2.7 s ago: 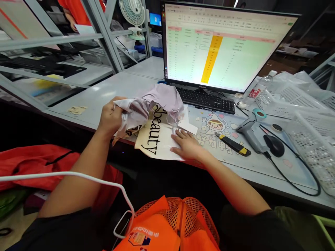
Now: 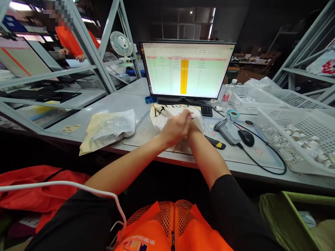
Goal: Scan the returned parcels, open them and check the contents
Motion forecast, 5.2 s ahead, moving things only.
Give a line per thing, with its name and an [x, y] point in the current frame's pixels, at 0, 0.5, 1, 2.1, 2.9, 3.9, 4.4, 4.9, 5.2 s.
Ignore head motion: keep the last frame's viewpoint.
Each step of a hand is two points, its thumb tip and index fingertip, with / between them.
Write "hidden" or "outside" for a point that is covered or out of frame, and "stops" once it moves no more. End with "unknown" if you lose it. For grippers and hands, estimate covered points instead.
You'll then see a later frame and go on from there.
lilac garment with tag: hidden [175, 127] [165, 124] [159, 124] [137, 131] hidden hidden hidden hidden
yellow and white plastic garment bag: [170, 117] [164, 125] [159, 127] [157, 126] [128, 141] [151, 136] [145, 137] [146, 140] [146, 140]
gray barcode scanner: [226, 131] [226, 131] [226, 131] hidden hidden [222, 125] [210, 119] [196, 119] [199, 121]
left hand: [188, 116]/[191, 115] [156, 94]/[157, 96] [148, 101]/[149, 103] [141, 123]/[138, 100] [160, 83]/[165, 84] [133, 121]/[130, 118] [170, 148]/[173, 138] [119, 127]/[116, 119] [101, 134]/[92, 142]

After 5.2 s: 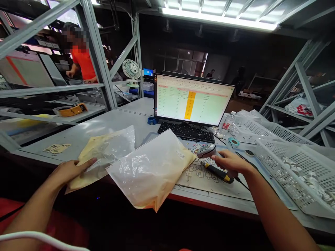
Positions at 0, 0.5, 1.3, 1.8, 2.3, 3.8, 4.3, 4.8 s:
yellow and white plastic garment bag: [152, 169] [152, 169] [152, 169] [152, 169] [152, 169] [209, 169] hidden hidden
yellow and white garment bag with barcode label: [104, 155] [79, 112] [171, 157] [159, 162] [134, 157] [163, 176] hidden hidden
gray barcode scanner: [210, 151] [221, 152] [210, 155] [220, 146] [217, 144] [230, 154] stops
left hand: [99, 158]/[85, 167] [83, 125]/[82, 112] [174, 142]/[171, 143] [146, 150]/[142, 153] [121, 152]/[118, 151] unknown
right hand: [209, 157]/[217, 163] [220, 158]/[227, 166] [217, 174]/[218, 174] [218, 152]/[221, 154] [213, 146]/[218, 140] [195, 192]/[192, 179] unknown

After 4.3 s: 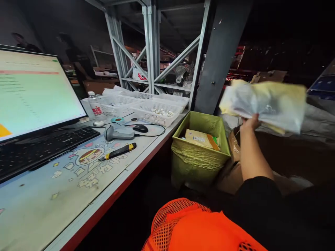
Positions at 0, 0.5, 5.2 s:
right hand: [252, 110]/[245, 110] [186, 116]/[186, 116] [138, 132]/[137, 127]

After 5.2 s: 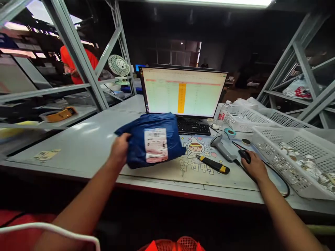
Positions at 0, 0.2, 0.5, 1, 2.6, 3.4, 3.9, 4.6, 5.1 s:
gray barcode scanner: [222, 147] [222, 147] [222, 147] [215, 131] [215, 145] stops
blue mailer parcel: hidden hidden [172, 154] [177, 156] [156, 154] [156, 153] [155, 155] [152, 140] [151, 152]
yellow and black utility knife: [213, 165] [213, 165] [213, 165] [213, 165] [213, 165] [213, 165] [213, 165] [206, 162] [208, 158]
right hand: [242, 157]/[244, 151] [242, 157]/[245, 150] [230, 150]/[232, 145] [212, 141]/[219, 143] [192, 135]/[194, 125] [190, 136]/[192, 127] [184, 133]/[189, 128] [209, 165]/[208, 159] [207, 163]/[207, 157]

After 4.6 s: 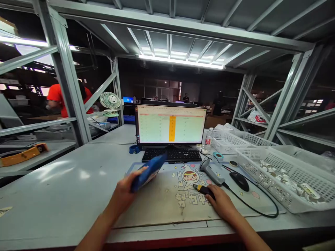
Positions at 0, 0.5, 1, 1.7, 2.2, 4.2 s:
blue mailer parcel: [149, 173] [148, 188] [160, 184] [160, 191] [143, 208] [157, 207]
yellow and black utility knife: [205, 190] [206, 185] [179, 180] [198, 181] [210, 187] [210, 187]
left hand: [139, 182]/[144, 172] [154, 193]/[158, 187] [151, 177]/[154, 173] [144, 171]/[143, 172] [145, 183]/[142, 183] [151, 195]/[154, 193]
right hand: [208, 194]/[206, 187] [207, 191]/[205, 184] [178, 188]/[177, 180] [197, 180]/[195, 174] [144, 198]/[142, 197] [172, 216]/[177, 181]

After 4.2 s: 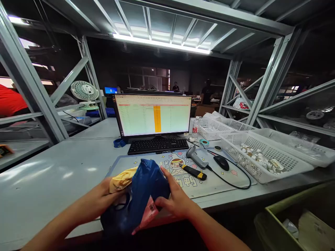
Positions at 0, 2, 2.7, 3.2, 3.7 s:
blue mailer parcel: [140, 197] [311, 241] hidden hidden hidden
yellow and white garment bag with black lettering: [122, 180] [152, 162] [152, 170] [152, 167] [152, 164]
left hand: [130, 187]/[135, 185] [138, 153]/[140, 151] [138, 153]/[141, 154] [127, 149]/[136, 152] [135, 154]/[131, 152]
right hand: [153, 203]/[159, 171] [263, 189]/[264, 192] [153, 159]/[155, 158] [162, 150]/[162, 149] [168, 147]/[168, 147]

